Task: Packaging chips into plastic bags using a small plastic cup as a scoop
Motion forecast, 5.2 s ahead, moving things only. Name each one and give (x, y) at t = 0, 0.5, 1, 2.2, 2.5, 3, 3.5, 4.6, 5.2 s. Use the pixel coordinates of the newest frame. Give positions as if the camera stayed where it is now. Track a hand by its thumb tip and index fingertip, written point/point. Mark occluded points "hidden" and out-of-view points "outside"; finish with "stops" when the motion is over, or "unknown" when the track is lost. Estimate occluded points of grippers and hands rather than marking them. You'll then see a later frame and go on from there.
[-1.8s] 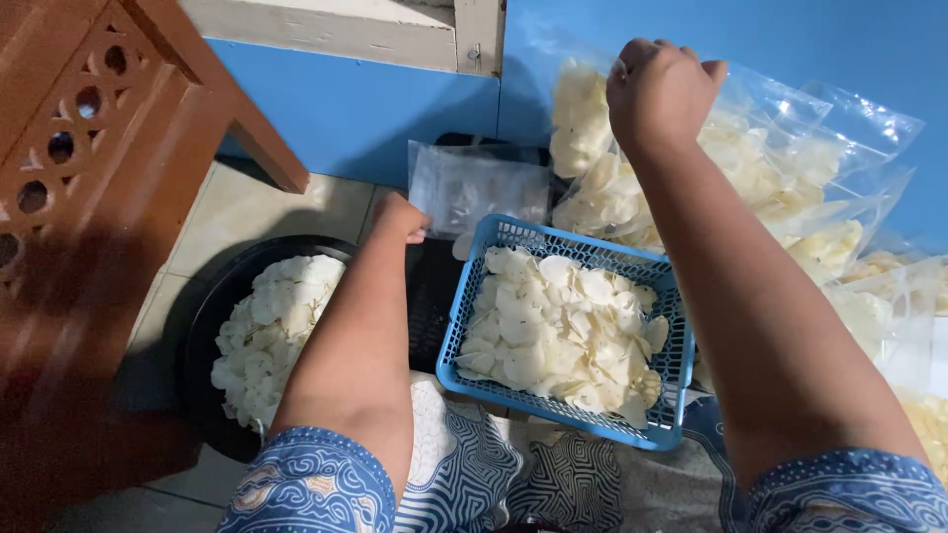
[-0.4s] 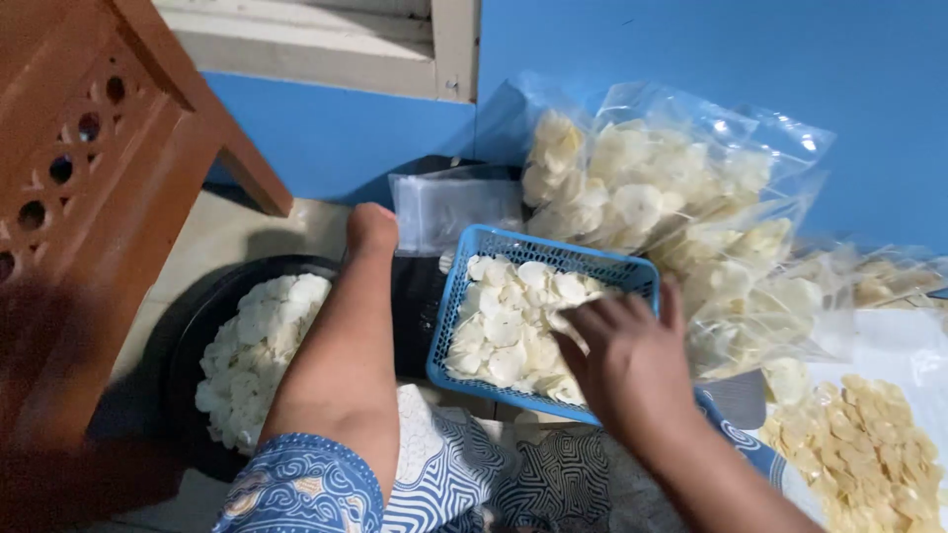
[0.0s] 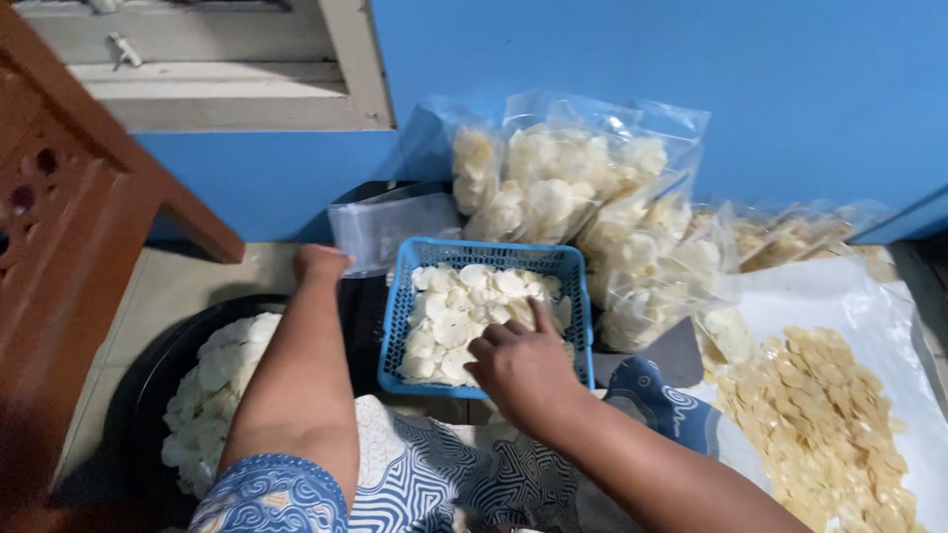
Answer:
clear plastic bag: (391, 232) (388, 227) (353, 175) (467, 249) (487, 224) (438, 286) (401, 274) (599, 271) (605, 260)
left hand: (345, 261)/(336, 255) (324, 246)/(331, 240) (285, 217)/(294, 212) (476, 325)/(430, 234) (471, 322)/(443, 233) (464, 253)/(391, 245) (416, 245)/(366, 244) (639, 397)/(604, 291) (582, 367)/(607, 300)
right hand: (473, 367)/(478, 355) (487, 391)/(486, 379) (468, 393)/(476, 373) (485, 308)/(480, 301) (507, 278)/(500, 258) (491, 312)/(458, 298) (468, 310)/(445, 291) (558, 241)/(557, 173) (620, 172)/(589, 139)

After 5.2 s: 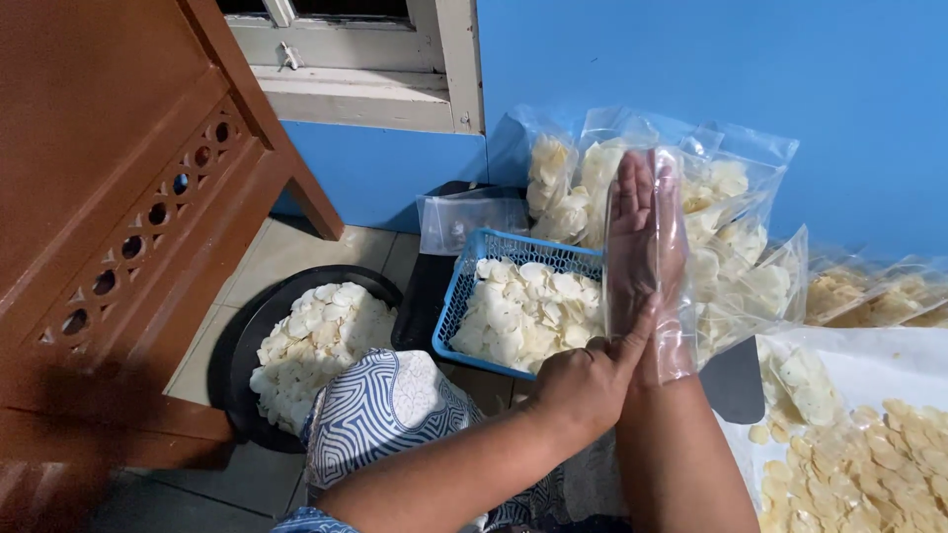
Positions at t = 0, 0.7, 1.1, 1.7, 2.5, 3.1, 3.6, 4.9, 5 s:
clear plastic bag: (650, 264) (642, 267) (578, 297) (562, 301) (534, 302) (542, 291) (541, 275) (601, 261) (582, 279)
left hand: (615, 361)/(645, 299) (626, 383)/(641, 305) (568, 269)/(474, 202) (561, 270)/(512, 238) (462, 211)/(468, 203) (524, 246)/(470, 217) (511, 225)/(452, 214) (626, 330)/(611, 316) (592, 276)/(562, 257)
right hand: (673, 184)/(652, 155) (630, 195)/(606, 153) (512, 229)/(505, 187) (507, 255)/(505, 194) (529, 266)/(499, 225) (502, 294)/(486, 247) (508, 288)/(503, 236) (582, 228)/(585, 170) (547, 229)/(557, 178)

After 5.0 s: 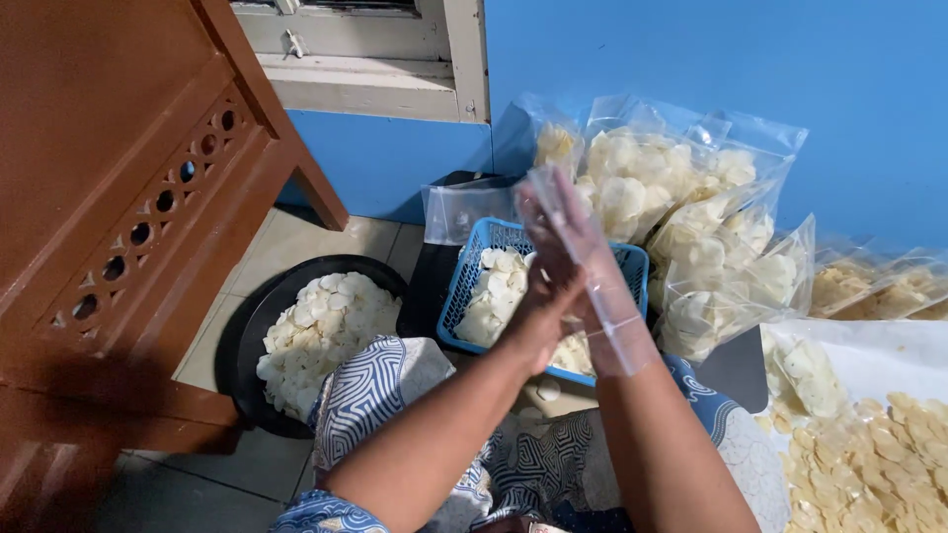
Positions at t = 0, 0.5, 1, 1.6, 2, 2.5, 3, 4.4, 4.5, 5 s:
clear plastic bag: (584, 266) (559, 273) (534, 247) (457, 208) (543, 218) (546, 244) (507, 224) (462, 220) (463, 219) (509, 239)
left hand: (594, 263)/(563, 245) (574, 261)/(525, 241) (519, 227)/(508, 222) (426, 200)/(433, 194) (417, 196)/(516, 190) (540, 313)/(514, 217) (528, 246)/(471, 169) (494, 223)/(418, 170) (495, 221)/(420, 171) (544, 254)/(502, 191)
right hand: (548, 216)/(559, 164) (521, 225)/(508, 209) (514, 236)/(491, 255) (533, 238)/(522, 236) (657, 194)/(646, 209) (597, 213)/(595, 217) (583, 212)/(586, 184) (525, 311)/(516, 289) (547, 292)/(542, 288) (596, 260)/(606, 273)

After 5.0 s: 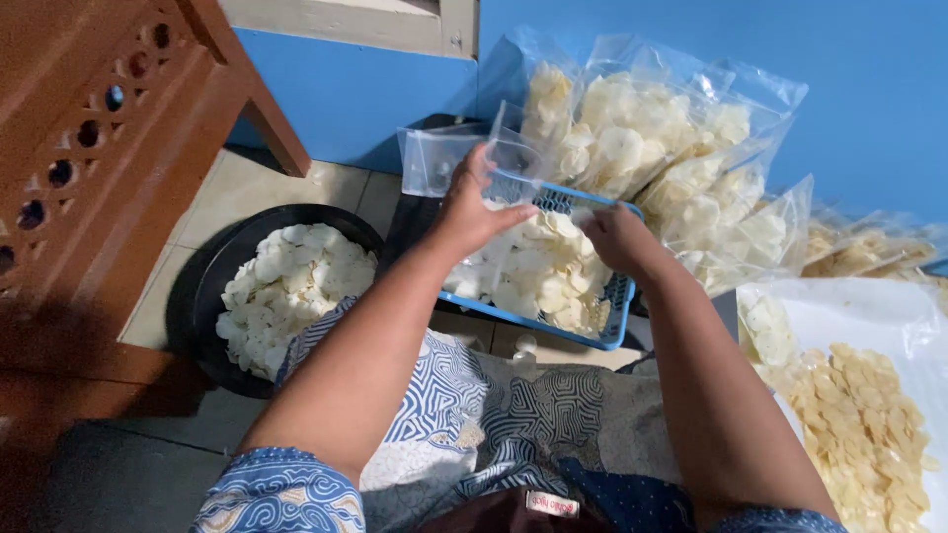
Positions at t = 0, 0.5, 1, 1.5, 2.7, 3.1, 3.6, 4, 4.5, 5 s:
clear plastic bag: (496, 200) (519, 198) (531, 193) (497, 179) (502, 185) (508, 188) (540, 192) (534, 190) (497, 177) (492, 170)
round white chip: (584, 218) (602, 132) hidden hidden hidden hidden hidden hidden hidden hidden
round white chip: hidden hidden hidden hidden (559, 216) (568, 206) (586, 165) hidden hidden hidden
left hand: (534, 216)/(489, 146) (527, 226)/(502, 148) (543, 225)/(515, 150) (517, 189)/(470, 126) (520, 201)/(476, 133) (523, 207)/(482, 137) (542, 235)/(515, 149) (540, 224)/(510, 149) (521, 200)/(467, 131) (523, 194)/(449, 122)
right hand: (583, 224)/(592, 238) (617, 132)/(607, 144) (579, 152)/(559, 153) (554, 256)/(557, 249) (576, 221)/(577, 217) (582, 210)/(584, 205) (599, 152)/(603, 146) (616, 133)/(595, 132) (532, 248)/(516, 234) (532, 250)/(524, 252)

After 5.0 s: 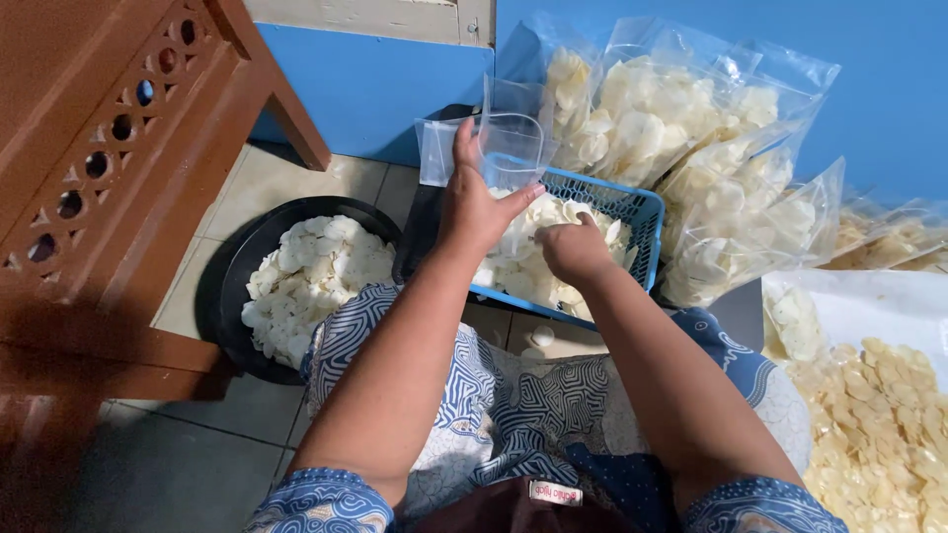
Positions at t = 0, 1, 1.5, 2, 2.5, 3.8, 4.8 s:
clear plastic bag: (511, 166) (568, 188) (527, 171) (524, 170) (525, 168) (562, 187) (532, 176)
left hand: (542, 190)/(469, 117) (572, 231)/(534, 146) (545, 195)/(485, 124) (545, 197)/(485, 125) (545, 198)/(486, 123) (560, 231)/(522, 142) (551, 207)/(498, 125)
right hand: (550, 246)/(543, 248) (601, 148)/(598, 147) (559, 270)/(552, 242) (585, 233)/(579, 220) (527, 280)/(528, 267) (640, 136)/(642, 129) (573, 236)/(576, 242)

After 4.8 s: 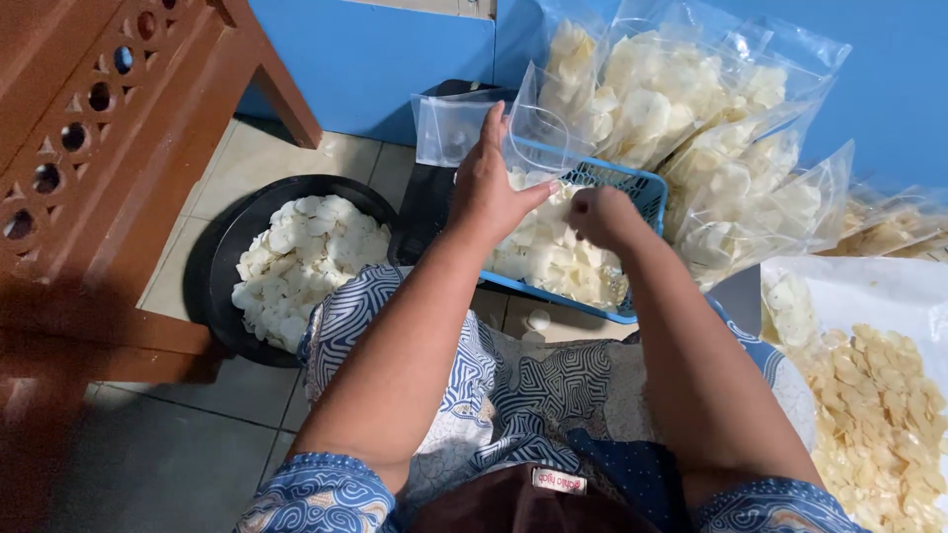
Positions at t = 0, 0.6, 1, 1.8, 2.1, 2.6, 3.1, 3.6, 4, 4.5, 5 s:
clear plastic bag: (533, 160) (557, 166) (561, 169) (533, 154) (532, 150) (533, 161) (555, 167) (538, 162) (521, 158) (524, 158) (553, 168)
round white chip: hidden hidden hidden hidden hidden hidden hidden hidden hidden (590, 188) (591, 126)
left hand: (551, 192)/(499, 105) (559, 210)/(518, 118) (569, 212)/(526, 121) (546, 188)/(492, 103) (548, 188)/(492, 102) (553, 197)/(508, 116) (557, 208)/(533, 122) (547, 196)/(515, 119) (538, 191)/(497, 111) (541, 192)/(500, 112) (555, 215)/(531, 128)
right hand: (572, 223)/(575, 229) (648, 124)/(654, 141) (624, 129)/(618, 127) (564, 221)/(564, 199) (636, 237)/(631, 235) (608, 229)/(611, 239) (657, 115)/(662, 119) (605, 176)/(607, 179) (570, 226)/(582, 226) (599, 183)/(600, 177) (620, 125)/(621, 120)

